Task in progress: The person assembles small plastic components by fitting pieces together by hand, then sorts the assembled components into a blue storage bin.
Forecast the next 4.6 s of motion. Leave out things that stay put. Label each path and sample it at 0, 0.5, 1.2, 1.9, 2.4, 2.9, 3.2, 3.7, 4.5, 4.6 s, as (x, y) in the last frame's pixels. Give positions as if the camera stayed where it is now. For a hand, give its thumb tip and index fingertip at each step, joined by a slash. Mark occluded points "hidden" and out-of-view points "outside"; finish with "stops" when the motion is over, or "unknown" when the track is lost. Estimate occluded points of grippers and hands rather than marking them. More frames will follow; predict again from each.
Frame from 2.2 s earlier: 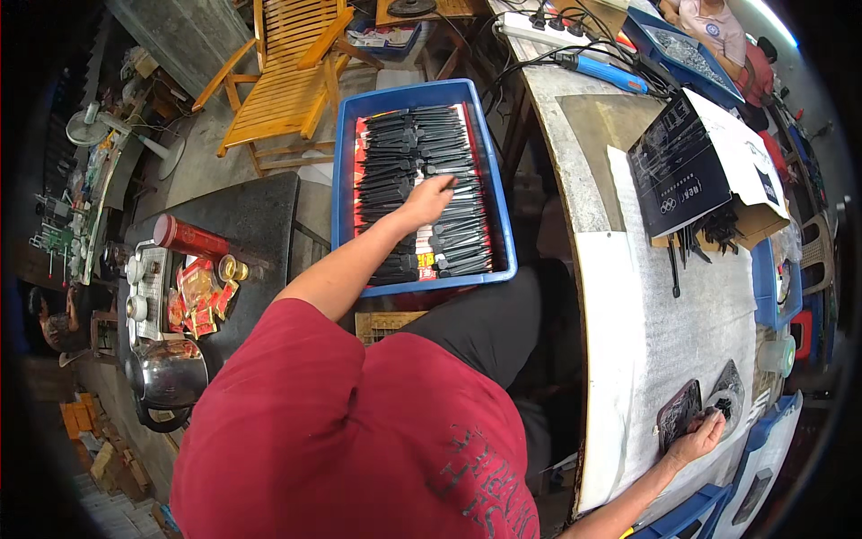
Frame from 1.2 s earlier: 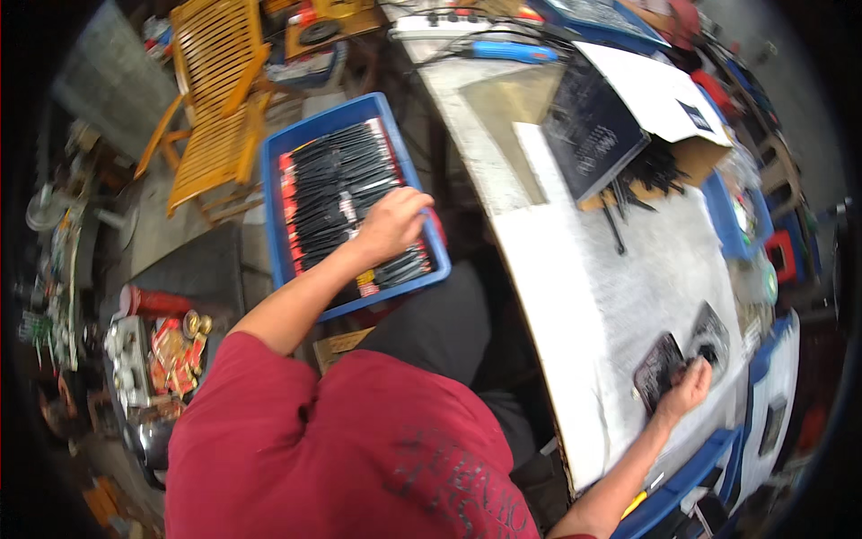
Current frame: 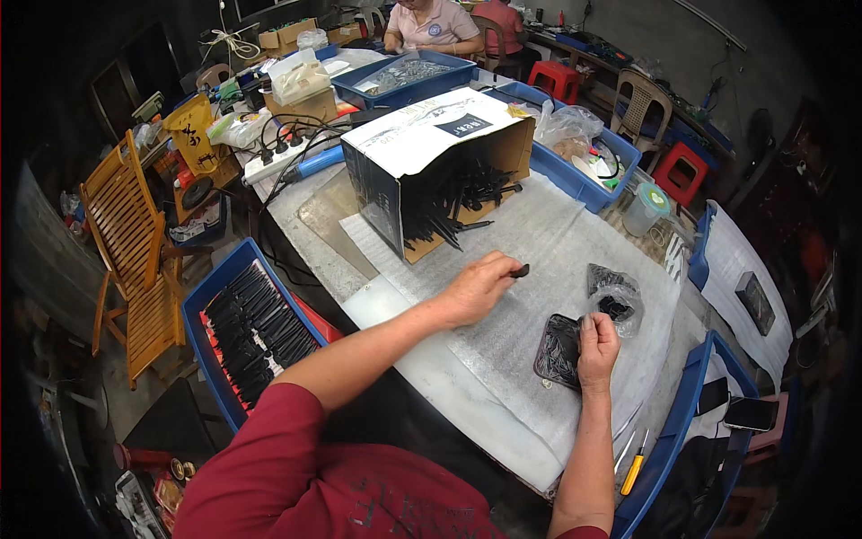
black plastic pen-shaped piece: (513, 272) (561, 300) (561, 320) (555, 305) (557, 310) (564, 318) stops
left hand: (510, 282)/(521, 265) (561, 289)/(561, 284) (556, 324)/(563, 319) (551, 310)/(556, 304) (552, 315)/(556, 307) (555, 318)/(561, 312) (556, 322)/(562, 315) stops
right hand: (586, 317)/(581, 323) (579, 317)/(577, 323) (579, 322)/(581, 321) (580, 343)/(580, 340) (585, 336)/(587, 334) (591, 324)/(592, 315) (587, 327)/(592, 314) (582, 333)/(587, 318) (586, 329)/(586, 334) (585, 326)/(587, 331)

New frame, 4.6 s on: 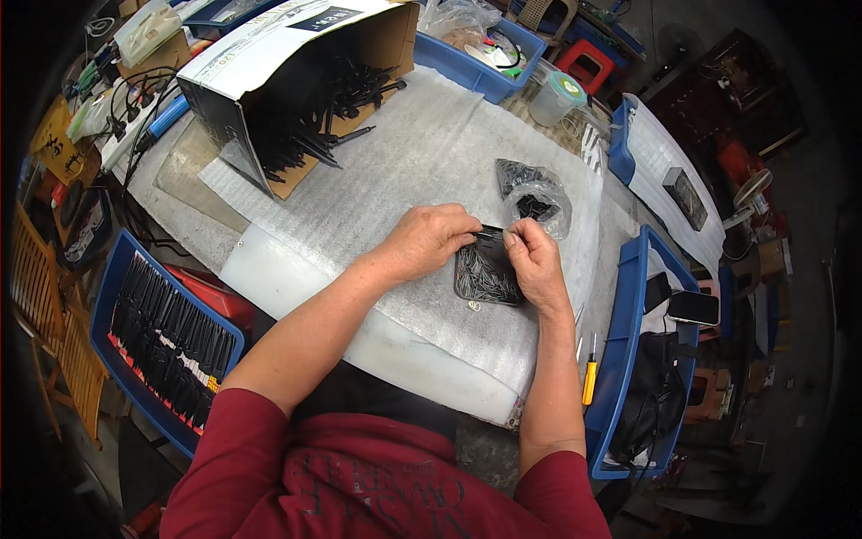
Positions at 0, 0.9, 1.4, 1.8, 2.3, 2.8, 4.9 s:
right hand: (507, 232)/(509, 237) (531, 215)/(534, 202) (531, 211)/(535, 206) (528, 221)/(520, 214) (523, 231)/(519, 216) (507, 236)/(505, 219) (506, 233)/(505, 235)

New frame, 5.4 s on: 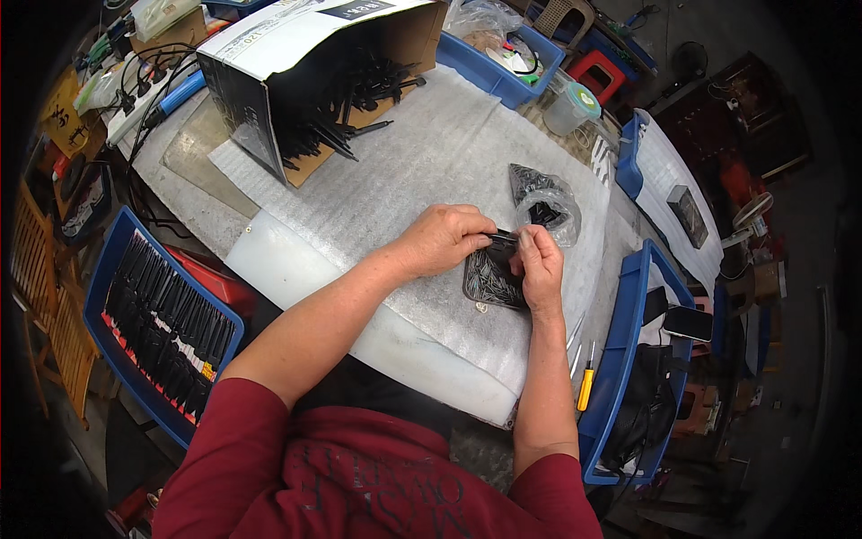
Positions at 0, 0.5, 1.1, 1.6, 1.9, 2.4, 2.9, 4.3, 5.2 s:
black plastic pen-shaped piece: (498, 237) (498, 237) (497, 237) (525, 237) (520, 243) (321, 305) (174, 290) hidden hidden
black plastic pen-shaped piece: hidden hidden hidden hidden hidden hidden hidden (340, 138) (449, 203)
left hand: (485, 241)/(491, 232) (485, 242)/(489, 232) (487, 239)/(494, 231) (507, 239)/(503, 239) (498, 243)/(492, 243) (307, 315)/(306, 306) (178, 299)/(173, 292) (342, 174)/(354, 163) (442, 207)/(449, 195)
right hand: (517, 236)/(513, 241) (516, 235)/(511, 244) (514, 233)/(512, 244) (538, 221)/(536, 231) (529, 215)/(529, 233) (534, 217)/(523, 216) (529, 220)/(522, 221) (516, 231)/(508, 232) (526, 235)/(521, 235)

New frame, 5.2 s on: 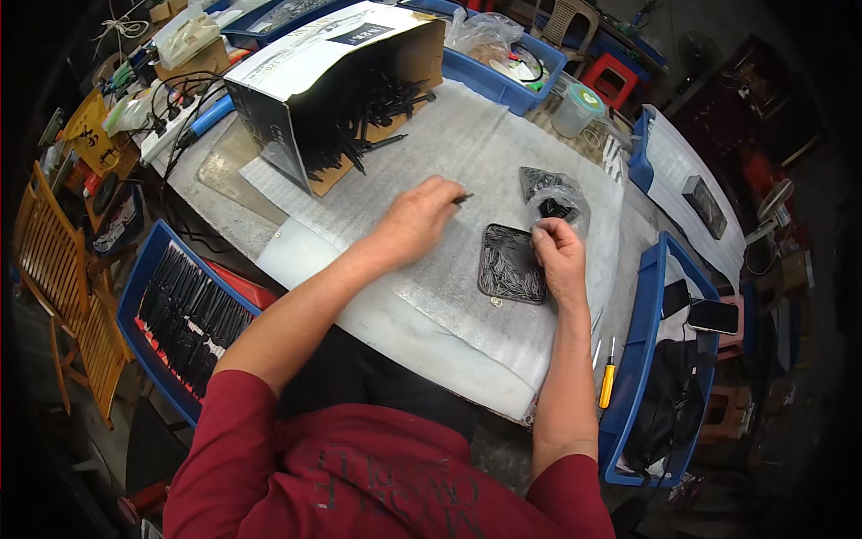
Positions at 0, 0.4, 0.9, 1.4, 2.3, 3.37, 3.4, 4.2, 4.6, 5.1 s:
black plastic pen-shaped piece: (459, 199) (478, 212) (482, 220) (495, 226) (494, 228) (493, 231) (494, 229) stops
left hand: (453, 204)/(459, 192) (474, 219)/(478, 210) (478, 225)/(481, 217) (483, 235)/(489, 228) (484, 238)/(490, 230) (483, 239)/(487, 230) (482, 237)/(486, 229) (481, 232)/(486, 225) (484, 233)/(487, 226) (486, 237)/(490, 228)
right hand: (537, 228)/(533, 228) (516, 241)/(518, 237) (521, 236)/(524, 233) (524, 226)/(523, 223) (514, 223)/(512, 227) (514, 226)/(510, 234) (515, 225)/(510, 233) (550, 213)/(554, 209) (556, 208)/(556, 211) (529, 221)/(524, 225)

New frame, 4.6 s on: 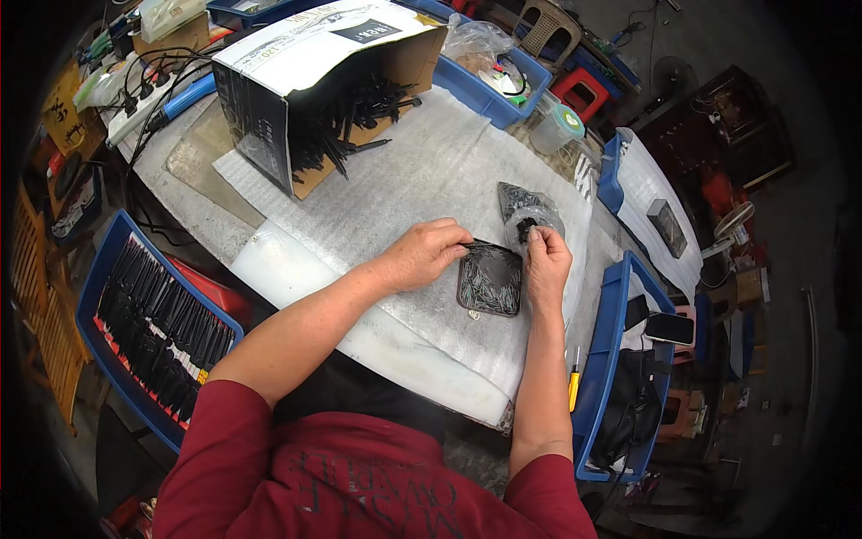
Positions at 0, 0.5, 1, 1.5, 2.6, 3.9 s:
right hand: (532, 228)/(530, 232) (510, 242)/(504, 246) (496, 247)/(491, 250) (489, 249)/(487, 256) stops

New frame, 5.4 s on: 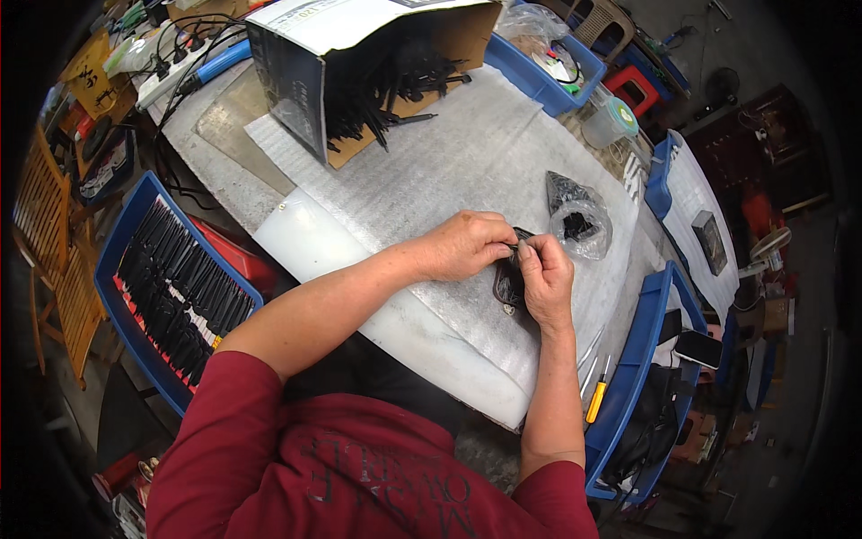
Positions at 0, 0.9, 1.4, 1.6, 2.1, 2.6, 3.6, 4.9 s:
black plastic pen-shaped piece: (517, 244) (533, 239) (520, 237) (503, 238) (481, 238) (216, 226) (185, 250) hidden
left hand: (506, 252)/(510, 245) (505, 247)/(509, 244) (501, 248)/(503, 235) (489, 250)/(495, 231) (481, 257)/(483, 246) (235, 229)/(237, 224) (179, 248)/(173, 250) (338, 199)/(341, 183)
right hand: (522, 245)/(524, 249) (538, 234)/(539, 249) (544, 231)/(544, 242) (538, 235)/(538, 243) (524, 250)/(520, 250) (544, 243)/(538, 241) (548, 244)/(544, 242) (541, 247)/(536, 241)

